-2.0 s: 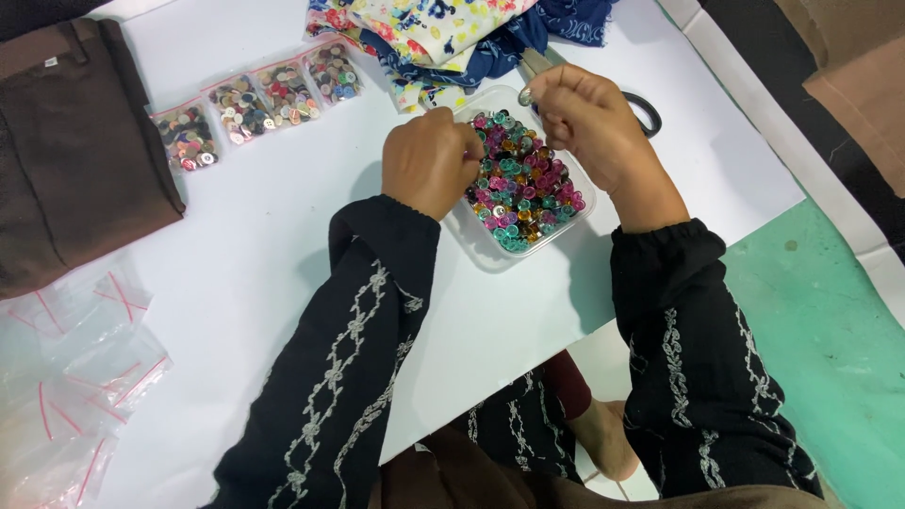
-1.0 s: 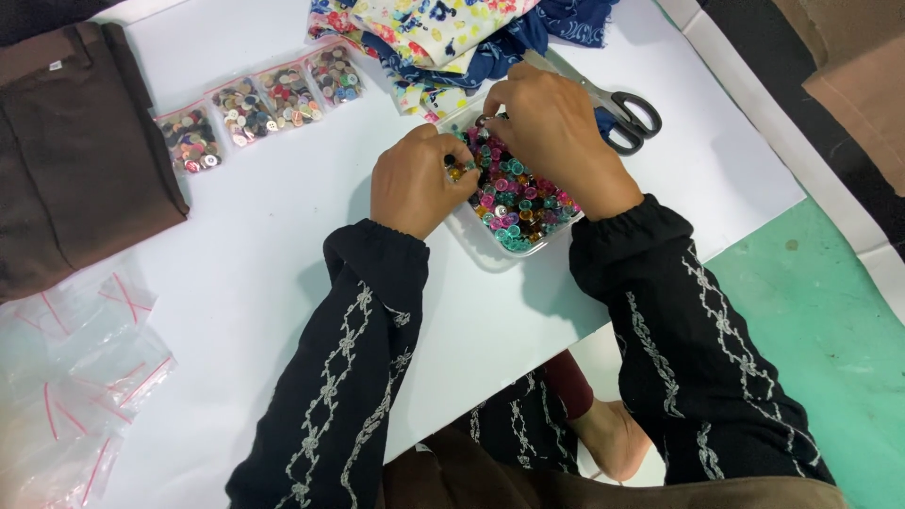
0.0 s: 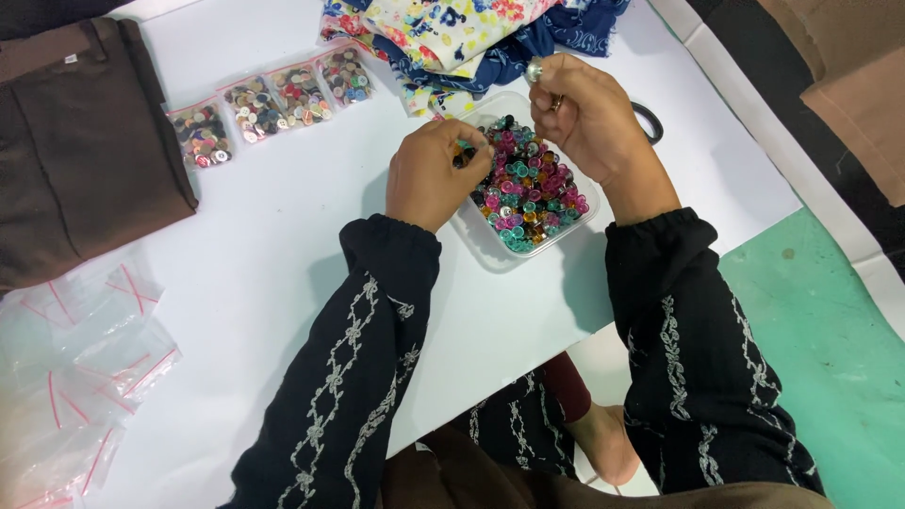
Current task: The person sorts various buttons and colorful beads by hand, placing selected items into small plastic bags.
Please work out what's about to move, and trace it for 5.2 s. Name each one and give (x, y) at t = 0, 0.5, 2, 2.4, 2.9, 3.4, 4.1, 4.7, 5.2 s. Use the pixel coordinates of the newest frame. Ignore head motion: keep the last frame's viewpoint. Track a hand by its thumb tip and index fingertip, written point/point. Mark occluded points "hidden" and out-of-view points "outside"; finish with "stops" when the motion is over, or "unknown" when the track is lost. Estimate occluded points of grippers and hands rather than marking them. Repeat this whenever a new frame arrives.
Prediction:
bunch of silver metal buttons: (544, 88) (516, 121) (525, 145) (488, 164) (283, 278) (285, 268) stops
small teal button: hidden hidden hidden hidden hidden (216, 315) (230, 295) (482, 141) hidden
left hand: (488, 151)/(481, 156) (501, 133)/(507, 133) (518, 153)/(516, 145) (397, 182)/(420, 161) (243, 294)/(241, 241) (262, 318)/(218, 252) (267, 298)/(249, 271) (498, 147)/(514, 127) (513, 159)/(518, 154)
right hand: (539, 82)/(537, 86) (524, 118)/(522, 126) (540, 148)/(533, 141) (473, 182)/(459, 171) (289, 285)/(266, 279) (296, 283)/(267, 259) (318, 263)/(297, 245) (509, 221)/(494, 202) (538, 216)/(531, 198)

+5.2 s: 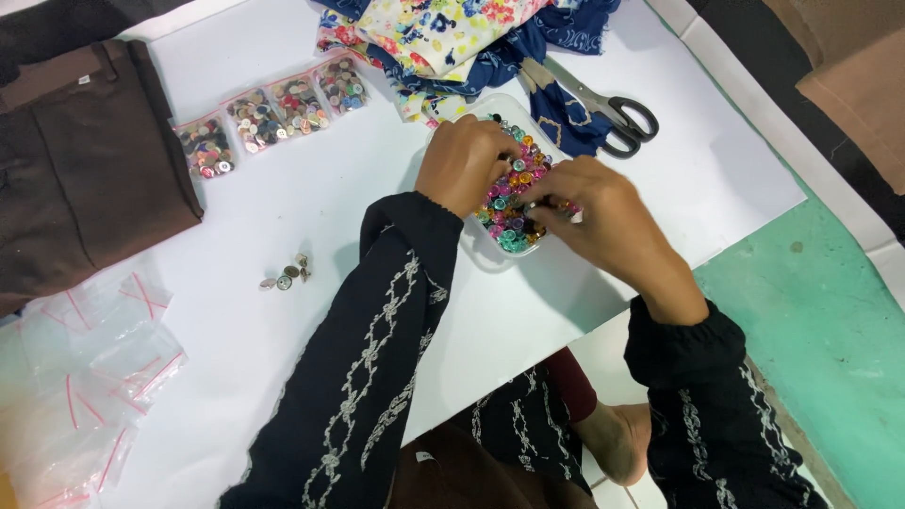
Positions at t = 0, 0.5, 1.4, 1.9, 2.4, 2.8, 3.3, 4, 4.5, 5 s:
bunch of silver metal buttons: (288, 274) (288, 274) (279, 276) (277, 281) (276, 282) (279, 281) (273, 285) stops
left hand: (508, 161)/(513, 156) (461, 190)/(469, 177) (267, 304)/(245, 274) (261, 296)/(249, 279) (249, 284)/(250, 281) (250, 283)/(250, 280) (245, 282)/(247, 276) (244, 281)/(241, 269) (226, 268)/(230, 275) (225, 272)/(225, 266)
right hand: (531, 217)/(522, 199) (506, 201)/(494, 180) (287, 280)/(264, 270) (276, 275)/(264, 271) (275, 262)/(268, 259) (274, 254)/(272, 254) (265, 281)/(250, 273) (273, 274)/(269, 272) (267, 254)/(262, 256) (276, 260)/(261, 256)

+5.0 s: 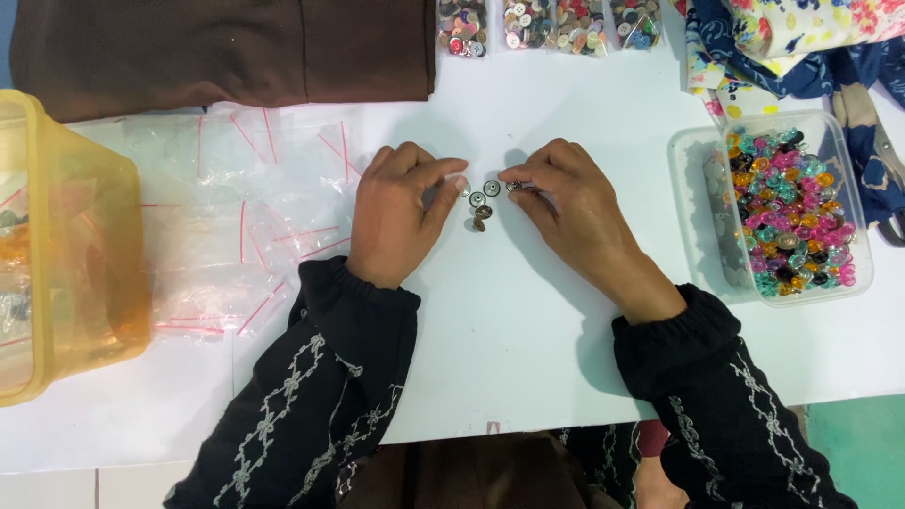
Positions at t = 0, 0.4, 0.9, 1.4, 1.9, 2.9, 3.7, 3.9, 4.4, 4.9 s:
bunch of silver metal buttons: (482, 202) (484, 204) (493, 196) (512, 193) (498, 199) stops
left hand: (462, 179)/(463, 171) (485, 241)/(472, 187) (485, 222)/(482, 211) (494, 221)/(494, 216) (496, 217)/(485, 179) (496, 219)/(489, 169) (480, 204)/(483, 173) (475, 205)/(469, 162) (475, 205)/(474, 171) (482, 215)/(485, 171)
right hand: (515, 190)/(504, 179) (489, 214)/(487, 205) (520, 205)/(519, 203) (527, 208)/(522, 178) (521, 211)/(514, 186) (518, 213)/(513, 199) (504, 206)/(499, 187) (512, 206)/(506, 182) (523, 204)/(514, 177) (526, 204)/(516, 181)

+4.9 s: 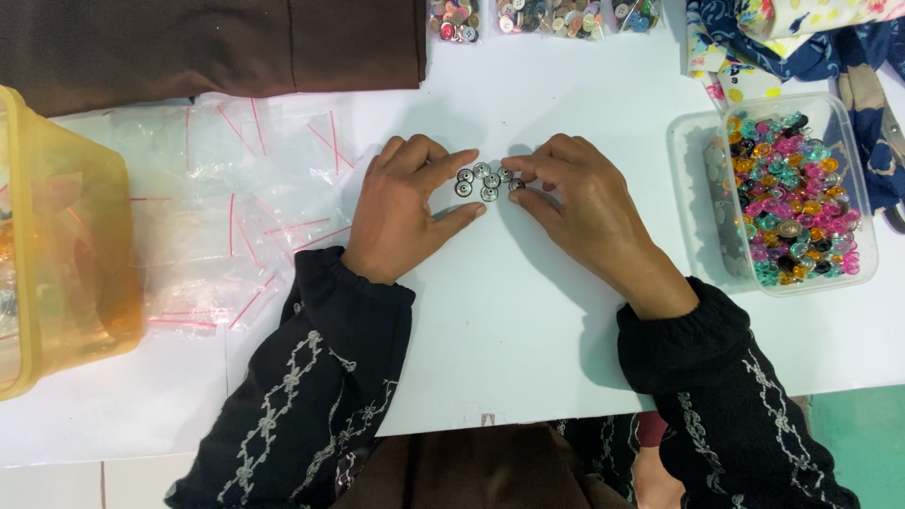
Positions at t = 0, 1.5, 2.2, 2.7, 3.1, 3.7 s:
bunch of silver metal buttons: (486, 181) (482, 184) (477, 182) (511, 170) (511, 170) (498, 172)
left hand: (475, 203)/(477, 157) (479, 197)/(487, 152) (469, 190)/(483, 153) (488, 165)/(502, 138) (494, 182)/(507, 134) (501, 187)/(510, 125)
right hand: (519, 192)/(509, 168) (510, 171)/(501, 165) (496, 191)/(493, 183) (521, 188)/(511, 154) (532, 194)/(520, 146) (514, 183)/(507, 158)

